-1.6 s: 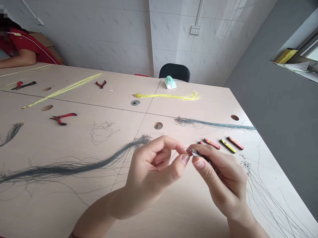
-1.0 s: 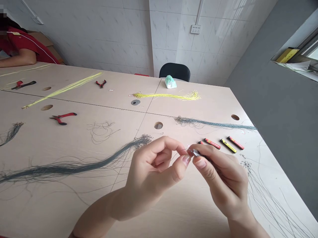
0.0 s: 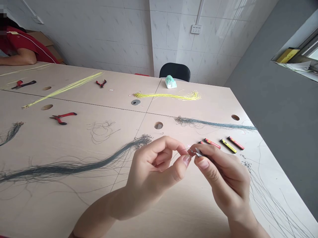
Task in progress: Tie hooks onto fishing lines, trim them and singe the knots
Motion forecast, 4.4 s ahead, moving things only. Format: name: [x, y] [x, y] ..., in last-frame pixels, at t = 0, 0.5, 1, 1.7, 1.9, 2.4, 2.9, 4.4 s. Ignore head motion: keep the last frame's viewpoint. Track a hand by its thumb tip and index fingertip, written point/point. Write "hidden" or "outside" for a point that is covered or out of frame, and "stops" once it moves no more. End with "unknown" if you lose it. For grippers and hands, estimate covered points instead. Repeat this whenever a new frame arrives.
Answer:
black thread snips: [200, 155] [202, 145] [179, 147] [187, 155] stops
fishing hook with line: [189, 151] [187, 147] [173, 138] [179, 142] [184, 147] [184, 152] [185, 153] [186, 159]
left hand: [187, 157]/[184, 162] [184, 152]/[182, 157] [175, 137]/[172, 143] [181, 144]/[177, 147] [183, 150]/[178, 154] [184, 155]/[179, 160] [185, 156]/[180, 162] [183, 164]/[182, 168]
right hand: [195, 162]/[189, 161] [197, 150]/[189, 146] [177, 148]/[177, 148] [190, 144]/[187, 143] [189, 151]/[187, 149] [190, 154]/[188, 159] [193, 153]/[191, 158] [194, 153]/[198, 171]

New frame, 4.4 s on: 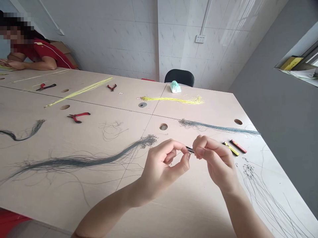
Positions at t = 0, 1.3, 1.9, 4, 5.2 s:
fishing hook with line: [190, 151] [186, 151] [187, 149] [188, 129] [187, 134]
red lighter: [208, 152] [208, 152] [208, 152] [205, 137] [211, 136]
left hand: [187, 156]/[186, 159] [186, 152]/[183, 157] [187, 151]/[183, 157] [187, 131]/[184, 135] [182, 137]/[183, 139]
right hand: [197, 147]/[201, 161] [195, 150]/[196, 155] [195, 150]/[193, 152] [204, 132]/[199, 138] [190, 132]/[188, 136]

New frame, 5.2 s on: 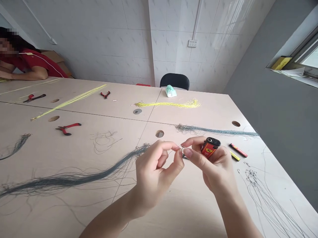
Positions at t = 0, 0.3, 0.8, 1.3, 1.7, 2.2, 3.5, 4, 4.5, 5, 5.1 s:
fishing hook with line: [182, 149] [181, 147] [182, 145] [181, 143] [181, 142] [180, 139] [181, 145] [181, 145] [181, 140] [181, 139] [180, 138]
red lighter: [209, 149] [212, 142] [190, 152] [189, 151] [188, 150] [186, 147] [188, 151] [188, 151] [190, 150] [188, 146] [188, 146]
left hand: [177, 152]/[178, 154] [176, 151]/[177, 154] [179, 150]/[180, 152] [181, 149]/[180, 148] [180, 149]/[180, 148] [179, 144]/[180, 144] [181, 151]/[182, 158] [181, 151]/[184, 152] [175, 148]/[181, 145] [174, 144]/[178, 145] [173, 142]/[177, 143]
right hand: [184, 147]/[183, 150] [195, 139]/[197, 154] [191, 140]/[194, 161] [189, 140]/[192, 159] [188, 142]/[192, 157] [186, 140]/[189, 154] [187, 147]/[192, 160] [187, 146]/[192, 159] [189, 145]/[194, 158] [188, 140]/[191, 154] [187, 139]/[190, 153]

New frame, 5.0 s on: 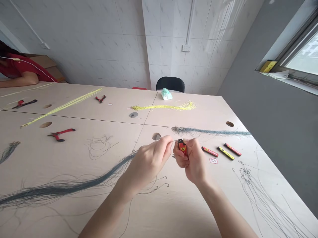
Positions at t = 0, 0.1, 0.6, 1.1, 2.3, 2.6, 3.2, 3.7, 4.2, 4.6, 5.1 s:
left hand: [169, 146]/[173, 146] [168, 144]/[172, 145] [167, 144]/[169, 145] [166, 146]/[170, 148] [166, 147]/[170, 149] [166, 147]/[169, 149] stops

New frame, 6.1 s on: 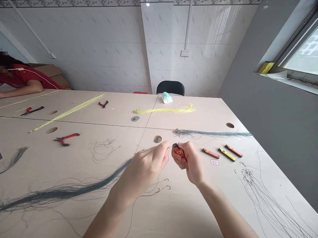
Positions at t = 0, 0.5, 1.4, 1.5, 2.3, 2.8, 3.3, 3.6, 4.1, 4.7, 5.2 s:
fishing hook with line: [171, 146] [170, 146] [170, 147] [170, 147] [168, 145] [170, 147] [179, 159] stops
red lighter: [179, 151] [179, 152] [178, 153] [178, 153] [181, 151] [184, 176] [190, 180] stops
left hand: [164, 152]/[169, 153] [163, 152]/[168, 153] [161, 153]/[168, 154] [162, 153]/[168, 154] [162, 150]/[165, 151] [167, 150]/[166, 156] [175, 165]/[174, 170] [175, 165]/[174, 172] [175, 165]/[174, 172] [176, 166]/[177, 171] [175, 167]/[178, 171]
right hand: [177, 145]/[183, 157] [177, 146]/[183, 158] [176, 146]/[183, 158] [177, 146]/[183, 158] [183, 140]/[184, 158] [187, 180]/[181, 167] [185, 164]/[181, 162] [190, 162]/[187, 164] [191, 159]/[188, 165] [190, 155]/[189, 171] [186, 156]/[188, 170]

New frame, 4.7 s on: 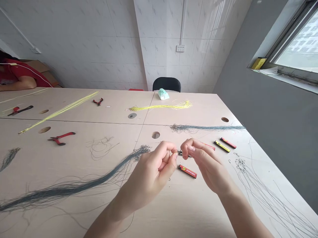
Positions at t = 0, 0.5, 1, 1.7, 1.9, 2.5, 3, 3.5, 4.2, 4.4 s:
fishing hook with line: [179, 151] [179, 152] [179, 151] [178, 148] [174, 143] [178, 138] [175, 130] [171, 126] [181, 135] [179, 132]
red lighter: [211, 147] [211, 147] [211, 147] [211, 147] [208, 145] [203, 139] [222, 129] [207, 140] [199, 131] [193, 130]
left hand: [175, 156]/[176, 161] [174, 157]/[177, 161] [173, 157]/[178, 159] [172, 154]/[176, 156] [170, 148]/[172, 151] [175, 141]/[175, 144] [174, 131]/[176, 133] [170, 128]/[169, 133] [179, 136]/[180, 138] [177, 134]/[176, 137]
right hand: [188, 145]/[187, 160] [184, 146]/[186, 159] [183, 143]/[183, 159] [192, 141]/[192, 155] [205, 142]/[202, 144] [205, 136]/[198, 139] [222, 124]/[215, 124] [212, 140]/[206, 144] [203, 123]/[195, 130] [196, 123]/[187, 128]

